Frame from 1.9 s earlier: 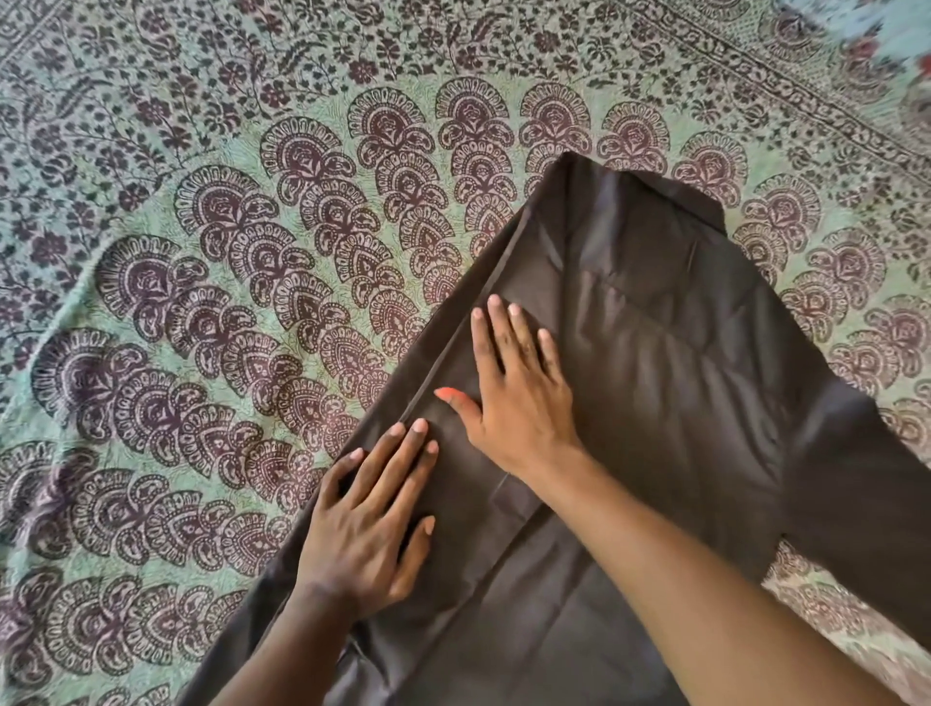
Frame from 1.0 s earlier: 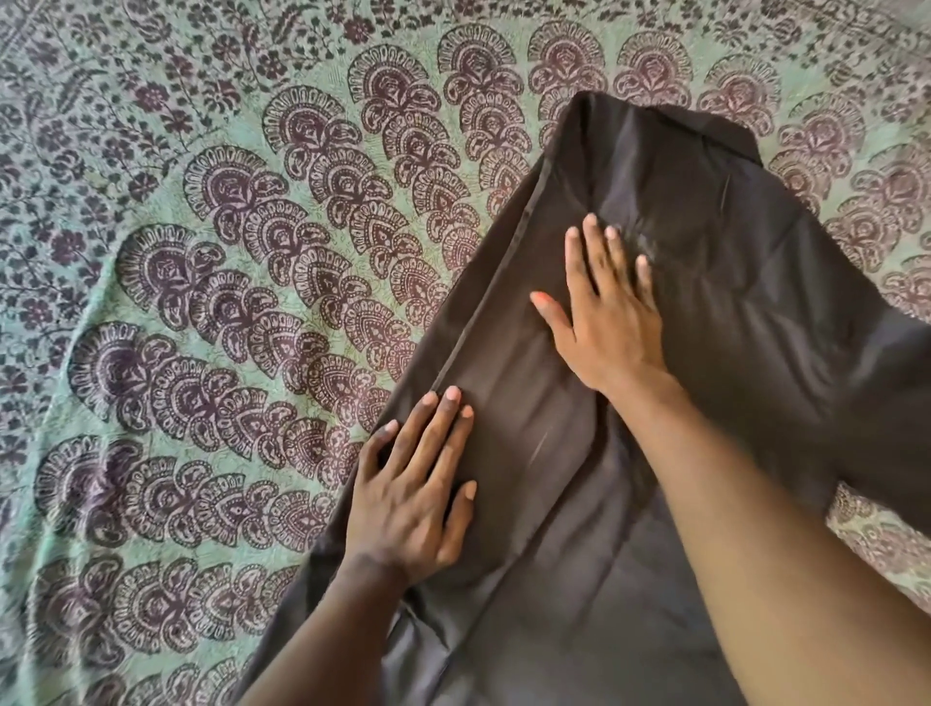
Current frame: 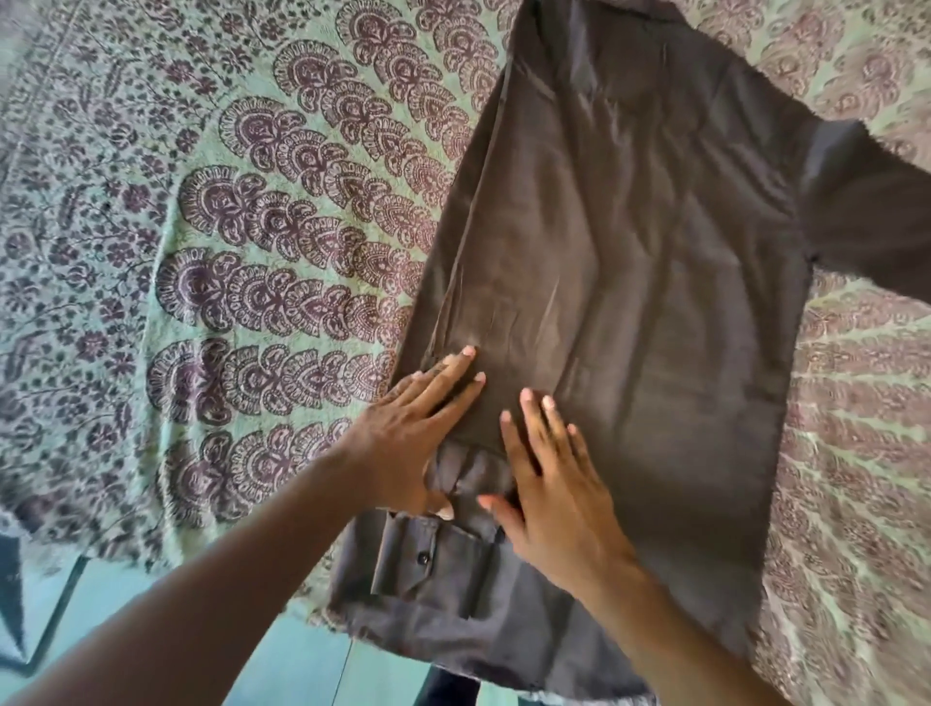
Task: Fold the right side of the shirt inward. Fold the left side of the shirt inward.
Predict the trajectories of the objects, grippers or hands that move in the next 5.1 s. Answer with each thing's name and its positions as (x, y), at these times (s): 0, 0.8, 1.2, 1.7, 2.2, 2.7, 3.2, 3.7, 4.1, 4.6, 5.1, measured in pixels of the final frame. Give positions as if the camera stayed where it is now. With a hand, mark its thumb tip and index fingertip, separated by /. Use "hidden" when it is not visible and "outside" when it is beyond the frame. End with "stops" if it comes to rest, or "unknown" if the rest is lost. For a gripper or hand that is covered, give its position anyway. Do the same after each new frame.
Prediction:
dark brown button-up shirt: (604, 335) (604, 335) (604, 335) (685, 261) (610, 279) (602, 302) (580, 222) (577, 199) (588, 224) (604, 228) (613, 245)
left hand: (450, 512)/(478, 370) (748, 387)/(748, 321) outside outside (918, 188)/(908, 204) (498, 67)/(506, 57) outside (403, 62)/(364, 8) (583, 125)/(588, 113) (755, 101)/(755, 43) (749, 90)/(755, 47)
right hand: (485, 493)/(513, 414) (863, 395)/(865, 370) outside outside (926, 322)/outside (737, 176)/(740, 145) (643, 134)/(649, 107) (588, 135)/(622, 141) (667, 163)/(670, 153) (701, 249)/(707, 241) (689, 283)/(711, 240)

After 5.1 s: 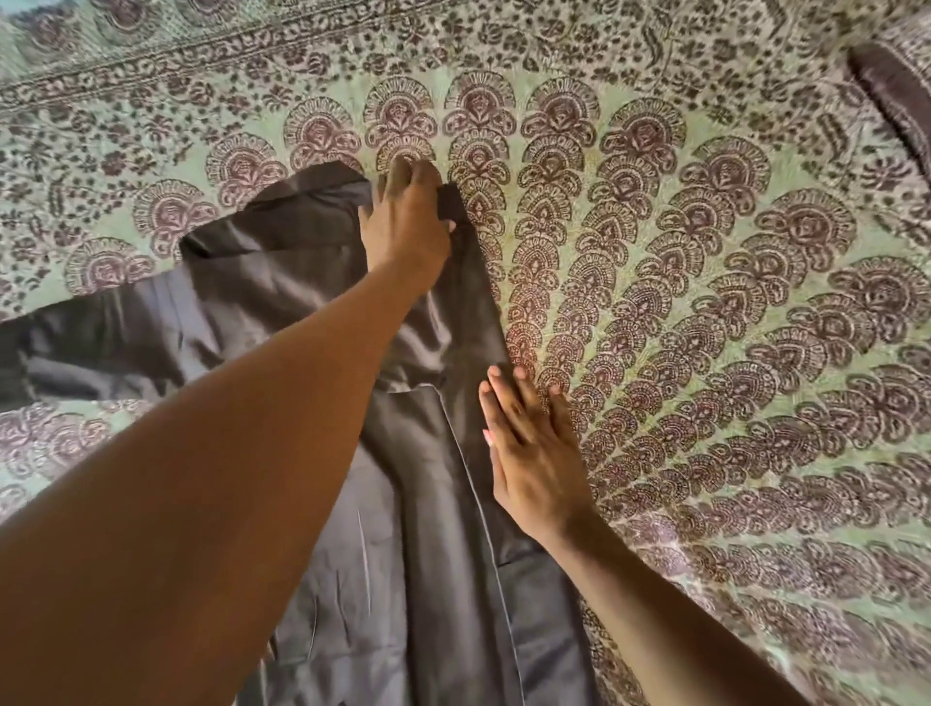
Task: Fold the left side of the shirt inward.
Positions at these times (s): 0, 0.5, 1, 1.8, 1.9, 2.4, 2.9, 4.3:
dark brown button-up shirt: (393, 459) (397, 477) (390, 496) (400, 514) (395, 515) (398, 494) stops
left hand: (444, 224)/(425, 181) (462, 374)/(467, 311) (548, 674)/(517, 658) outside outside/(497, 686) outside/(527, 682) outside/(530, 693) (519, 551)/(463, 475)
right hand: (494, 434)/(490, 384) (521, 462)/(499, 433) (532, 530)/(479, 522) (498, 581)/(480, 566) (504, 607)/(490, 575) (511, 549)/(509, 441) (499, 556)/(470, 472) (444, 368)/(448, 287)

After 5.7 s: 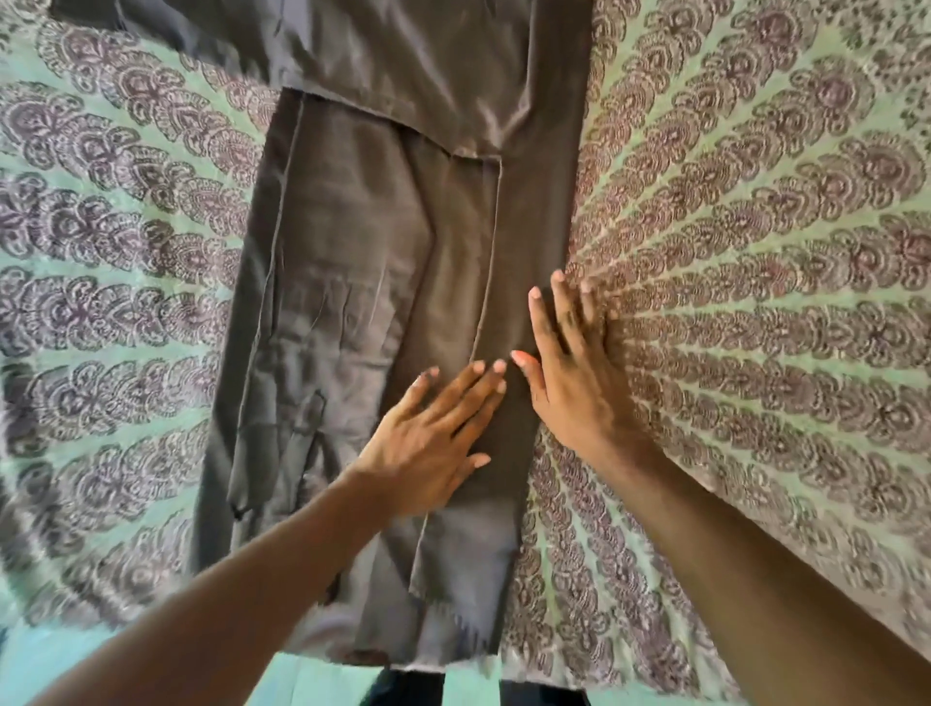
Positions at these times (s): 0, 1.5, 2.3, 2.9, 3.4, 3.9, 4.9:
dark brown button-up shirt: (400, 298) (400, 298) (484, 273) (429, 279) (417, 309) stops
left hand: (480, 446)/(488, 377) (300, 249)/(290, 208) (125, 5)/outside (312, 122)/(286, 103) (372, 462)/(406, 422) (331, 540)/(376, 510) (437, 221)/(423, 197)
right hand: (520, 355)/(542, 294) (412, 299)/(429, 248) (347, 123)/(385, 106) (436, 73)/(390, 97) (467, 385)/(469, 406) (442, 428)/(480, 413) (524, 235)/(550, 232)

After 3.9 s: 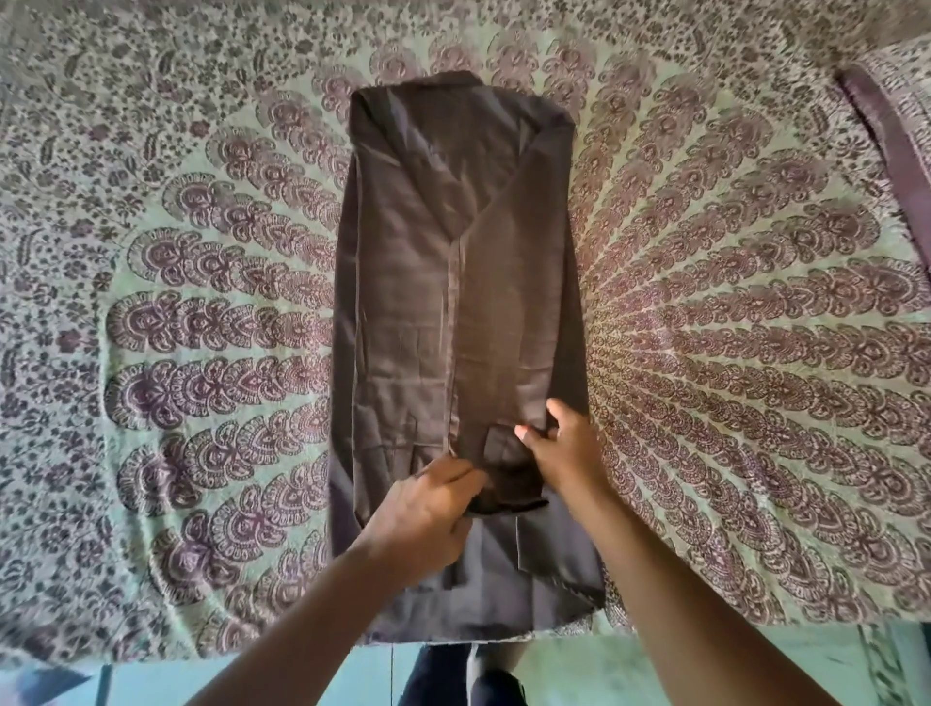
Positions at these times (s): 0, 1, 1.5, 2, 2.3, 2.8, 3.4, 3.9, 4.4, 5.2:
dark brown button-up shirt: (460, 349) (458, 333) (451, 295) (451, 290) (447, 284) (446, 293) (441, 301) (443, 291) (442, 284) (443, 292)
left hand: (455, 515)/(482, 488) (479, 269)/(464, 254) (460, 260)/(450, 265) (457, 253)/(451, 262) (452, 254)/(451, 258) (449, 251)/(449, 257) (487, 195)/(470, 194) (471, 203)/(466, 212) (465, 204)/(462, 212) (463, 200)/(460, 211)
right hand: (512, 425)/(537, 411) (544, 267)/(561, 263) (530, 98)/(538, 114) (543, 101)/(541, 93) (514, 97)/(534, 92) (534, 124)/(529, 92) (526, 116)/(524, 112) (534, 110)/(528, 93) (508, 149)/(515, 133) (517, 180)/(523, 149)

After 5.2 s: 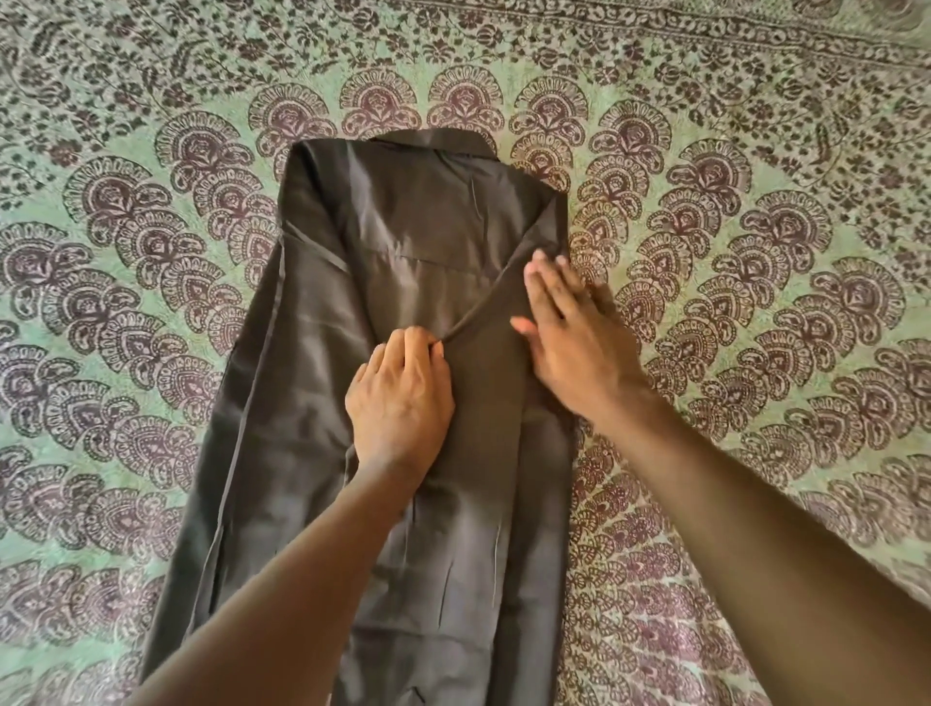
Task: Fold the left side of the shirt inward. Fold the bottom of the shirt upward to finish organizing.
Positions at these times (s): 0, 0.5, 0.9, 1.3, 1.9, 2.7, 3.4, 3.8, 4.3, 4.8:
dark brown button-up shirt: (393, 429) (399, 483) (399, 483) (399, 483) (399, 483) (399, 483) (396, 496) (418, 406) (405, 405) (405, 405)
left hand: (427, 345)/(421, 358) (433, 505)/(431, 452) (416, 621)/(404, 519) outside/(361, 681) outside outside outside (192, 541)/(198, 569) (211, 543)/(125, 491) (318, 568)/(318, 486)
right hand: (518, 320)/(537, 268) (510, 497)/(525, 436) (467, 608)/(486, 534) outside outside outside outside (523, 561)/(527, 560) (539, 549)/(560, 517) (459, 587)/(511, 505)

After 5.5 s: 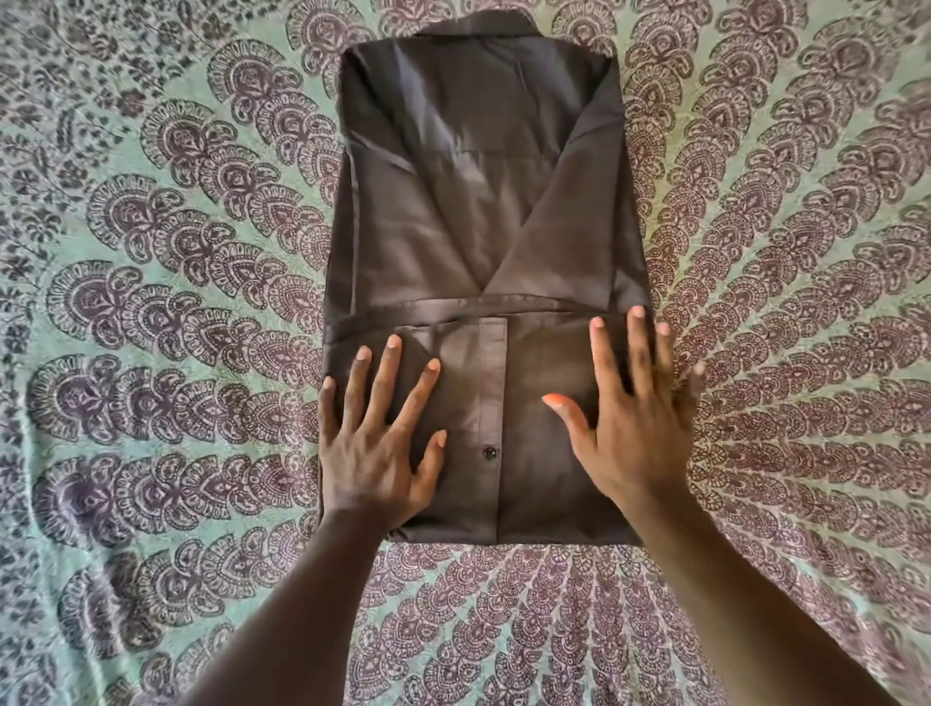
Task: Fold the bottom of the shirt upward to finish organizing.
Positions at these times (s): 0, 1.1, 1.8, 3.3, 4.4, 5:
dark brown button-up shirt: (487, 288) (492, 286) (492, 163) (490, 149) (186, 298) outside
left hand: (439, 432)/(426, 364) (345, 483)/(367, 466) (325, 14)/outside (375, 250)/(357, 237) (66, 371)/(110, 397) outside
right hand: (558, 389)/(614, 325) (611, 484)/(591, 453) outside (356, 133)/(400, 149) outside outside

